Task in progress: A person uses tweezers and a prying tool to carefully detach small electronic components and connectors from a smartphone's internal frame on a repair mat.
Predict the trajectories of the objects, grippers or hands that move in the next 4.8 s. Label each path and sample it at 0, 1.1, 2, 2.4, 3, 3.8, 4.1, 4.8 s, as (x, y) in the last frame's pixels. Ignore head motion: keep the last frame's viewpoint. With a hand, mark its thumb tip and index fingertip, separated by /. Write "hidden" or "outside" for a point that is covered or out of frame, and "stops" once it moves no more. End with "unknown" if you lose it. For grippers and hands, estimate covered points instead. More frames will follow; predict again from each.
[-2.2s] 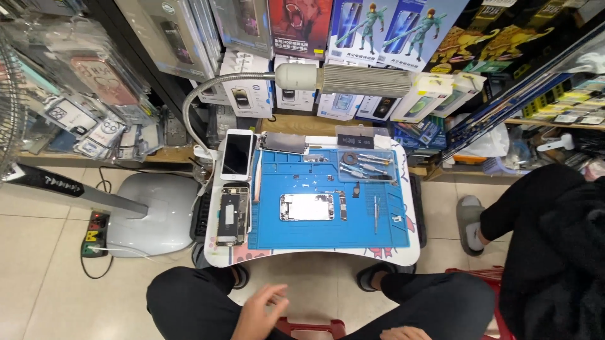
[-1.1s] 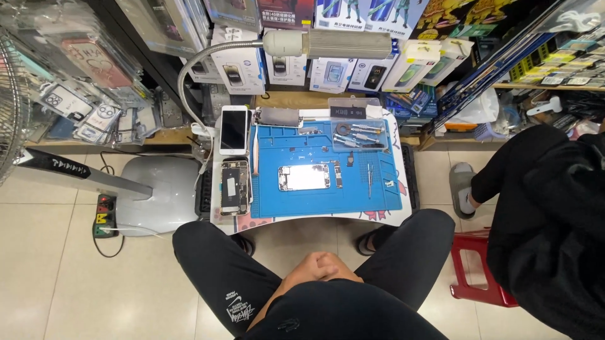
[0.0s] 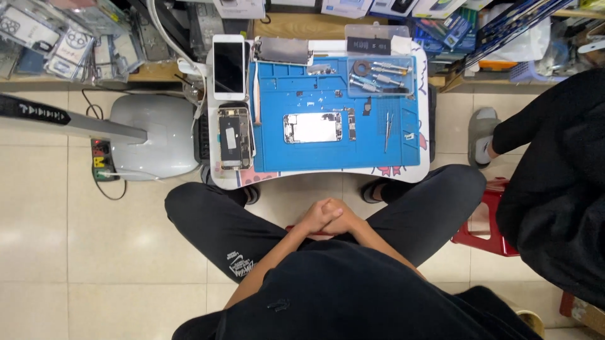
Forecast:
silver precision screwdriver: (387, 79) (387, 79) (389, 75) (376, 115) (359, 122) (354, 116) (352, 117) (344, 119)
left hand: (344, 205)/(338, 203) (349, 152)/(347, 141) (335, 144)/(328, 123) (337, 137)/(331, 119) stops
right hand: (319, 223)/(330, 220) (384, 125)/(381, 122) (387, 76)/(392, 72) (374, 107)/(374, 111) (349, 121)/(352, 120) (344, 117)/(346, 118) (344, 117)/(345, 117) (338, 118)/(338, 101)

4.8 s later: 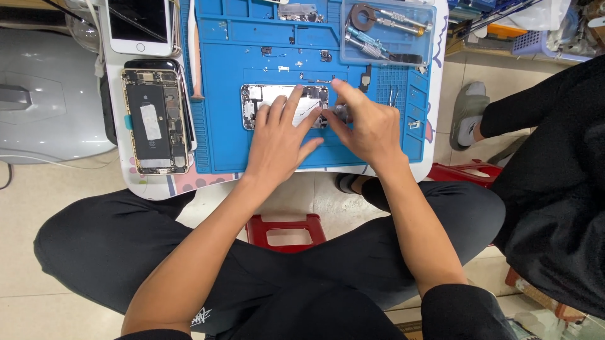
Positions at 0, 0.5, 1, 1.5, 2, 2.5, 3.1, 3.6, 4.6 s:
right hand: (328, 107)/(334, 82) (331, 97)/(329, 93) (336, 94)/(334, 91) (340, 100)/(338, 97) (335, 98)/(333, 93) (340, 101)/(332, 96) stops

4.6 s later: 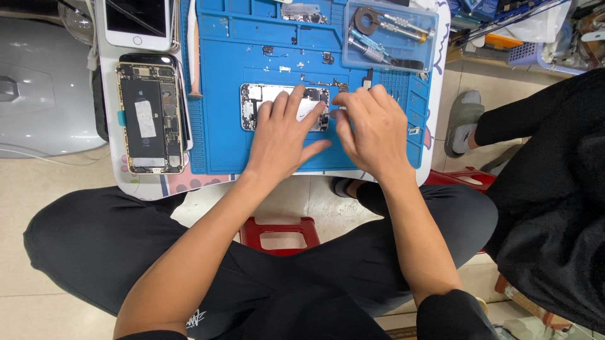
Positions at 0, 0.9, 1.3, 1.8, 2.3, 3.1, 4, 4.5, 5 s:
silver precision screwdriver: (337, 108) (336, 107) (338, 108) (346, 107) (409, 35) (397, 45) stops
perforated metal tweezers: (390, 108) (390, 108) (390, 108) (390, 108) (390, 108) (390, 108) (399, 117) (405, 116) (361, 115)
right hand: (340, 109)/(334, 103) (345, 110)/(335, 101) (346, 109)/(336, 101) (359, 106)/(348, 96) (422, 39)/(416, 34) (408, 79)/(409, 80) (420, 98)/(420, 93) (376, 111)/(380, 102) (341, 114)/(336, 111)

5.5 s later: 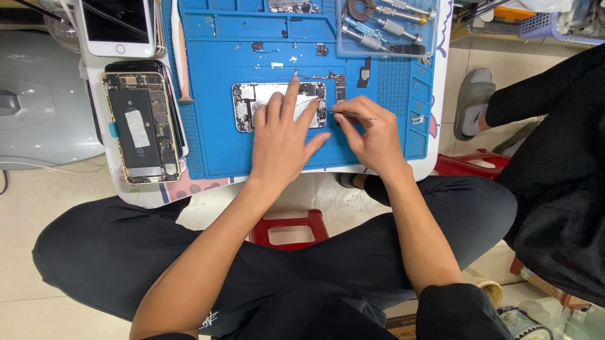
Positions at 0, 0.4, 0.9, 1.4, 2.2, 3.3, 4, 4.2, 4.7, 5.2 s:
tiny metal phone bracket: hidden hidden hidden hidden (322, 115) (322, 115) (322, 115) (322, 117) (321, 121) (297, 123)
left hand: (330, 133)/(315, 103) (330, 134)/(315, 103) (330, 134)/(315, 102) (330, 134)/(315, 104) (329, 134)/(315, 105) (329, 135)/(316, 108) (321, 128)/(314, 105) (318, 125)/(319, 112) (315, 121)/(318, 121) (291, 126)/(292, 126)

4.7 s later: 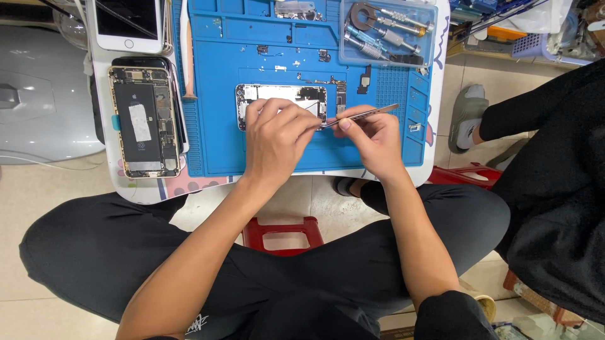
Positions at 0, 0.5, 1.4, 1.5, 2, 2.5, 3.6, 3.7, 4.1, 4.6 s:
perforated metal tweezers: (362, 114) (364, 113) (357, 155) (357, 155) (355, 154) (325, 148) (362, 120) (355, 120) (348, 122) (343, 124)
tiny metal phone bracket: (321, 124) (298, 125) (311, 132) (312, 131) (311, 133) (293, 151) hidden hidden hidden hidden
left hand: (316, 123)/(319, 122) (293, 126)/(295, 126) (306, 138)/(309, 135) (307, 138)/(310, 135) (308, 140)/(310, 131) (283, 135)/(289, 126) (288, 137)/(291, 129) (289, 137)/(291, 129) (286, 132)/(290, 129) (286, 130)/(290, 131)
right hand: (339, 119)/(334, 116) (339, 117)/(336, 112) (326, 142)/(323, 151) (326, 143)/(323, 151) (327, 142)/(323, 148) (307, 146)/(302, 146) (339, 117)/(335, 117) (337, 116)/(334, 116) (333, 117)/(331, 116) (329, 119)/(328, 118)

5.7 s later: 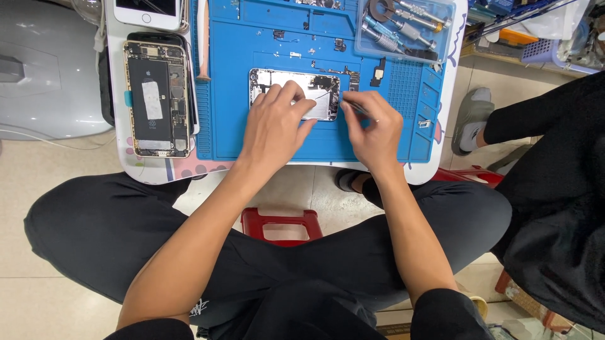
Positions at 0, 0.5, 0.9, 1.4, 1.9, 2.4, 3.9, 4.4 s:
perforated metal tweezers: (359, 110) (352, 110) (359, 108) (356, 110) (355, 107) (361, 109) (337, 124) (338, 124)
left hand: (310, 120)/(310, 107) (312, 120)/(313, 104) (325, 122)/(317, 92) (327, 121)/(318, 89) (327, 121)/(315, 92) (313, 105)/(315, 89) (288, 131)/(290, 133) (292, 133)/(290, 135)
right hand: (345, 100)/(341, 96) (339, 99)/(333, 95) (346, 97)/(337, 92) (341, 98)/(335, 95) (341, 96)/(335, 93) (342, 101)/(335, 100) (317, 130)/(322, 124) (318, 130)/(323, 124)

